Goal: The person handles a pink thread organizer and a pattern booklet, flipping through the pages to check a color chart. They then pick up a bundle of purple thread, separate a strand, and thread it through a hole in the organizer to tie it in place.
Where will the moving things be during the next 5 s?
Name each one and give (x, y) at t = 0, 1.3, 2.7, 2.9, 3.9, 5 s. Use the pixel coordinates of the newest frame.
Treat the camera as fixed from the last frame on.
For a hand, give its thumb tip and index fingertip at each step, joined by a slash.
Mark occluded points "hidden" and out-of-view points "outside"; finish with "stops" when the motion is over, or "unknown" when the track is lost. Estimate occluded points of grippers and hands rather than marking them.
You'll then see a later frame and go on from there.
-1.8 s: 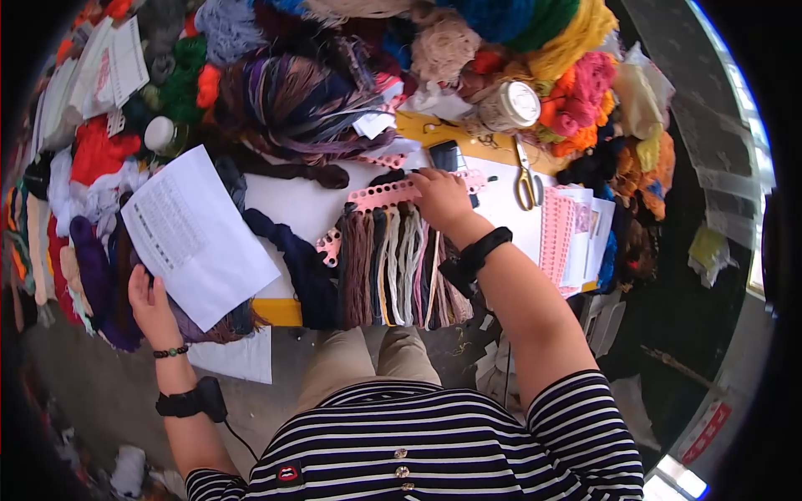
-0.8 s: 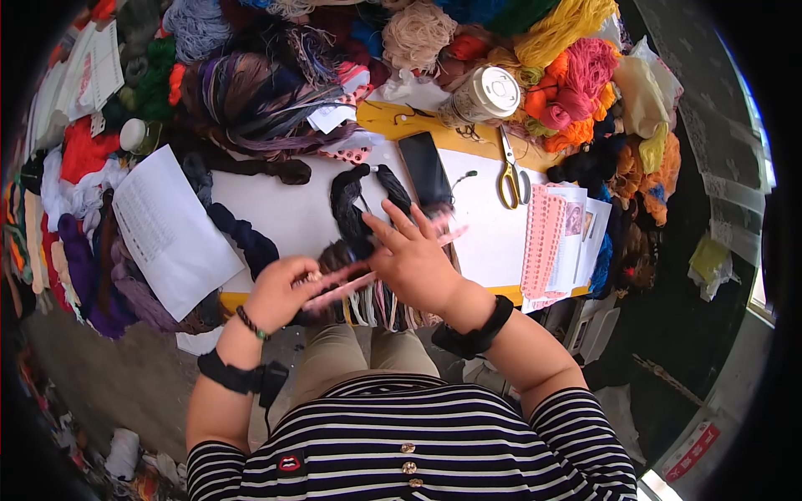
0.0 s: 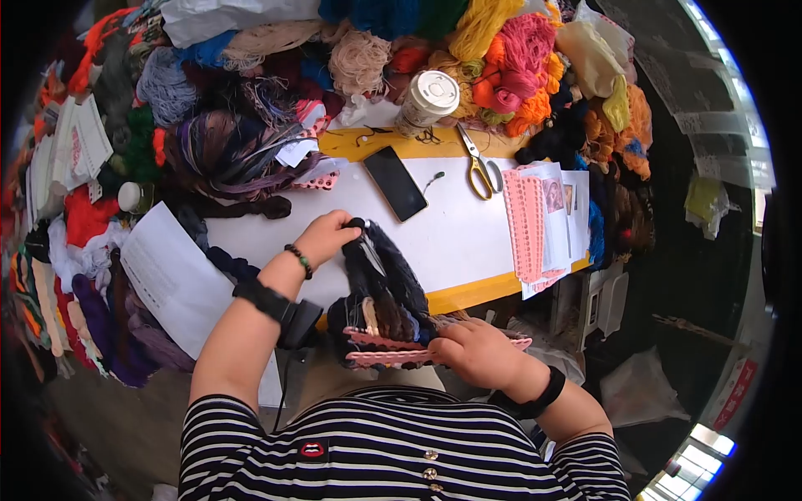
pink thread organizer with threads: (401, 344) (544, 464) (498, 466) (491, 469) (543, 498) outside
black thread skein: (376, 263) (548, 476) (519, 492) (519, 475) (627, 498) hidden
left hand: (358, 234)/(358, 232) (531, 485)/(526, 476) (498, 495)/(532, 488) outside/(520, 498) outside outside
right hand: (442, 359)/(435, 347) (575, 479)/(604, 479) (527, 471)/(524, 466) (532, 466)/(531, 458) outside outside

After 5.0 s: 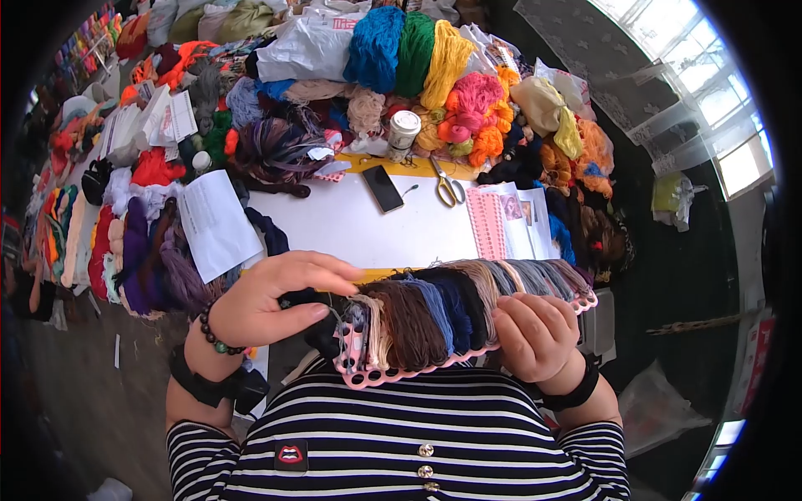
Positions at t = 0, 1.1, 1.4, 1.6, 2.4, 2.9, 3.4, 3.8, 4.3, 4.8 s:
pink thread organizer with threads: (445, 319) (472, 273) (473, 255) (466, 241) (504, 251) (505, 289) (429, 322) (381, 356) (268, 370) (189, 343)
black thread skein: hidden hidden (481, 288) (495, 284) (528, 307) (505, 315) (452, 344) (412, 362) (268, 408) (188, 369)
left hand: (322, 319)/(351, 289) (383, 305)/(400, 281) (404, 321)/(431, 277) (385, 327)/(410, 297) (400, 235)/(410, 163) (486, 270)/(475, 166) (450, 324)/(430, 271) (374, 331)/(345, 299) (244, 423)/(223, 415) (185, 378)/(173, 386)
right hand: (502, 323)/(501, 310) (500, 290)/(500, 271) (514, 260)/(512, 238) (533, 247)/(532, 225) (567, 251)/(559, 220) (538, 257)/(527, 223) (466, 275)/(442, 246) (402, 306)/(375, 261) (344, 241)/(346, 233) (229, 234)/(253, 220)

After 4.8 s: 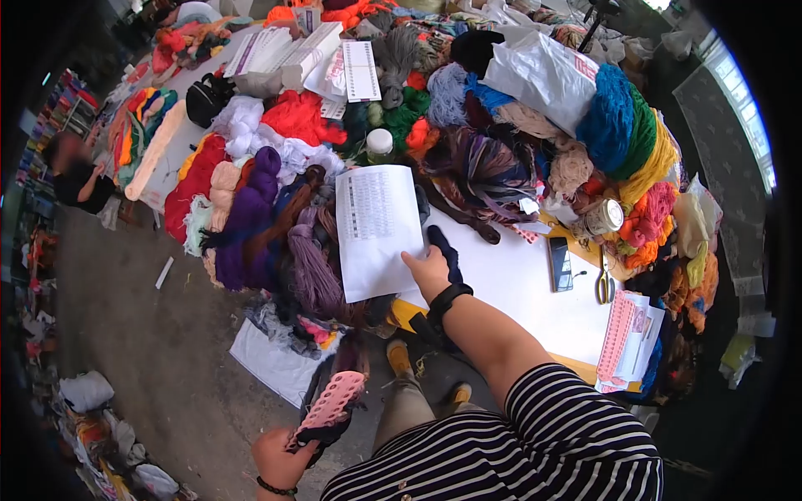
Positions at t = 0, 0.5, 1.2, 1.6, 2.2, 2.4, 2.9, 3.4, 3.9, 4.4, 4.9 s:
pink thread organizer with threads: (332, 398) (352, 370) (480, 399) (487, 397) (473, 382) (468, 379) (474, 380) (533, 336) (596, 254) (591, 261) (575, 265)
printed pattern sheet: (380, 232) (469, 252) (596, 321) (566, 335) (577, 304) (570, 309) (566, 306) (615, 310) (650, 288) (614, 308) (599, 309)
black thread skein: (326, 432) (344, 405) (487, 429) (491, 425) (468, 412) (464, 409) (468, 413) (530, 379) (582, 296) hidden hidden
left hand: (319, 444)/(296, 446) (331, 415)/(317, 412) (460, 449)/(450, 445) (473, 439)/(460, 436) (458, 424)/(445, 419) (451, 422)/(438, 417) (455, 425)/(442, 417) (517, 388)/(497, 393) (585, 302)/(562, 304) (575, 318)/(557, 321) (560, 332)/(548, 323)
right hand: (403, 258)/(431, 248) (493, 289)/(494, 286) (592, 337)/(591, 320) (560, 355)/(563, 334) (568, 340)/(572, 318) (551, 346)/(560, 322) (557, 332)/(567, 311) (586, 324)/(592, 315) (602, 343)/(613, 302) (586, 369)/(596, 317) (564, 388)/(577, 319)

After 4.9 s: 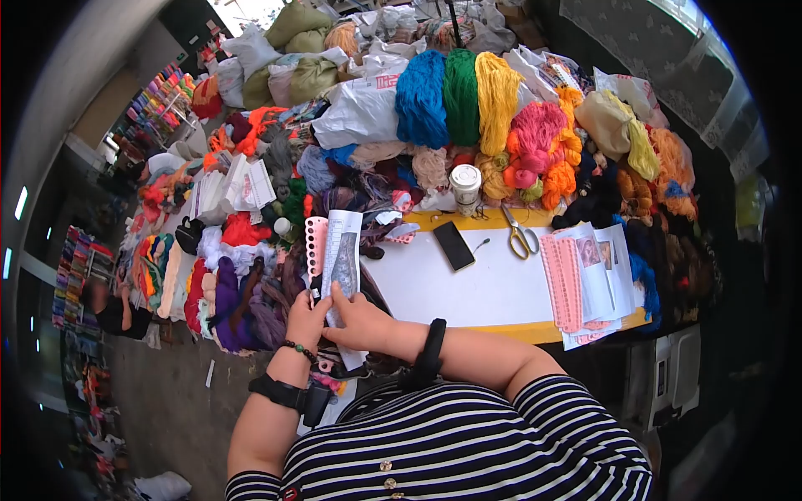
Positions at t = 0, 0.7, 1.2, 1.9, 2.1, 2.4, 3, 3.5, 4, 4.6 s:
pink thread organizer with threads: (317, 250) (339, 323) (311, 318) (346, 333) (341, 324) (353, 341) (361, 358) (301, 314) (289, 322) (314, 325)
printed pattern sheet: (343, 269) (270, 244) (219, 254) (327, 334) (332, 298) (351, 300) hidden hidden hidden hidden
black thread skein: hidden (337, 305) (351, 326) (366, 347) (359, 343) (367, 348) hidden hidden hidden hidden
left hand: (329, 296)/(326, 294) (222, 260)/(236, 240) (195, 270)/(201, 256) (304, 334)/(300, 322) (298, 314)/(300, 305) (317, 328)/(320, 318) (308, 372)/(310, 357) (264, 330)/(271, 302) (275, 339)/(274, 298) (269, 327)/(272, 293)
right hand: (326, 332)/(340, 283) (347, 325)/(310, 323) (370, 318)/(345, 351) (387, 402)/(375, 372) (380, 408)/(374, 370) (387, 395)/(389, 355) (362, 320)/(361, 328) (405, 308)/(401, 269) (357, 309)/(322, 266) (403, 210)/(376, 204)

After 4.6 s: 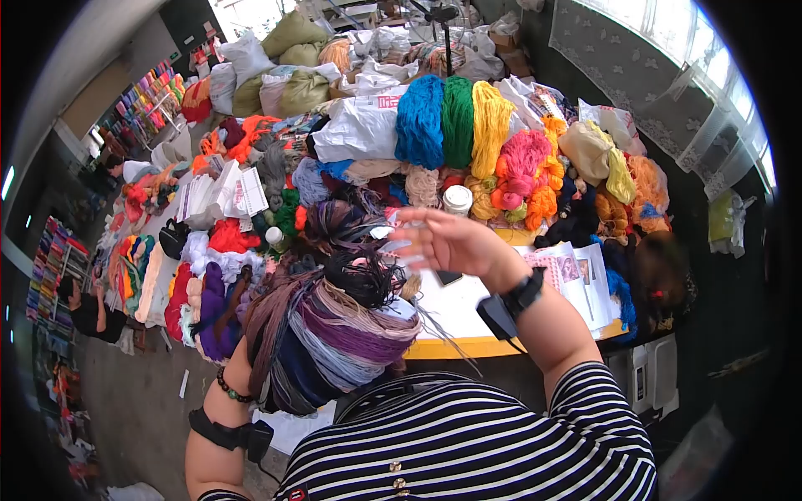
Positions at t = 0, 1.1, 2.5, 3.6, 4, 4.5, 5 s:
pink thread organizer with threads: (332, 326) (297, 284) (403, 333) (398, 219) (400, 227) stops
black smartphone: (447, 276) (447, 276) (447, 276) (447, 276) (447, 276) (453, 261) (479, 272)
left hand: (287, 326)/(289, 293) (245, 269)/(251, 244) (332, 296)/(333, 274) (355, 346)/(357, 345) (360, 331)/(362, 329) (366, 330)/(368, 327) (369, 334)/(371, 333)
right hand: (431, 217)/(402, 211) (380, 313)/(346, 350) (437, 353)/(420, 333) (397, 226)/(422, 225) (422, 234)/(432, 229) (447, 275)/(470, 257) (468, 280)/(490, 274)

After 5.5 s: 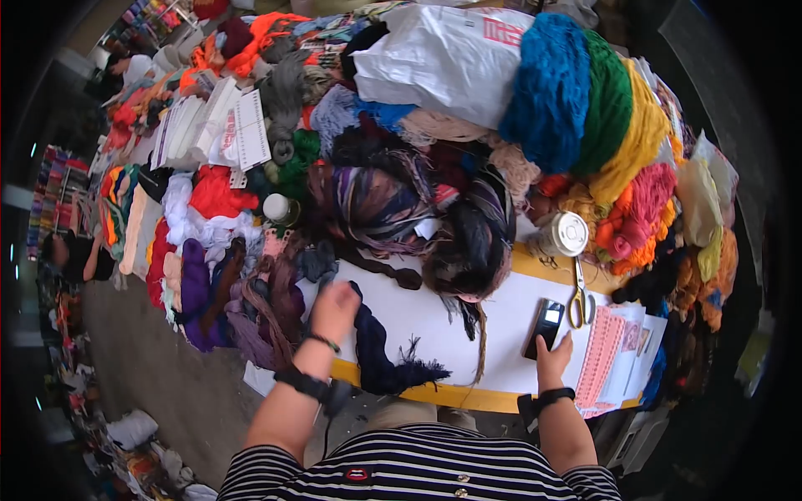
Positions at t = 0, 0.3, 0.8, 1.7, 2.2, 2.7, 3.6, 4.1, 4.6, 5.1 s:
glass jar of tea: (283, 213) (273, 214) (267, 234) (492, 483) outside outside hidden hidden hidden hidden
white jar lid: (276, 207) (273, 207) (261, 227) (499, 496) outside hidden outside outside stops
left hand: (351, 295)/(344, 287) (284, 208)/(269, 208) (291, 230)/(286, 223) outside/(634, 496) outside outside unknown
right hand: (540, 339)/(570, 331) (547, 363)/(573, 349) (540, 375)/(552, 363) outside outside unknown

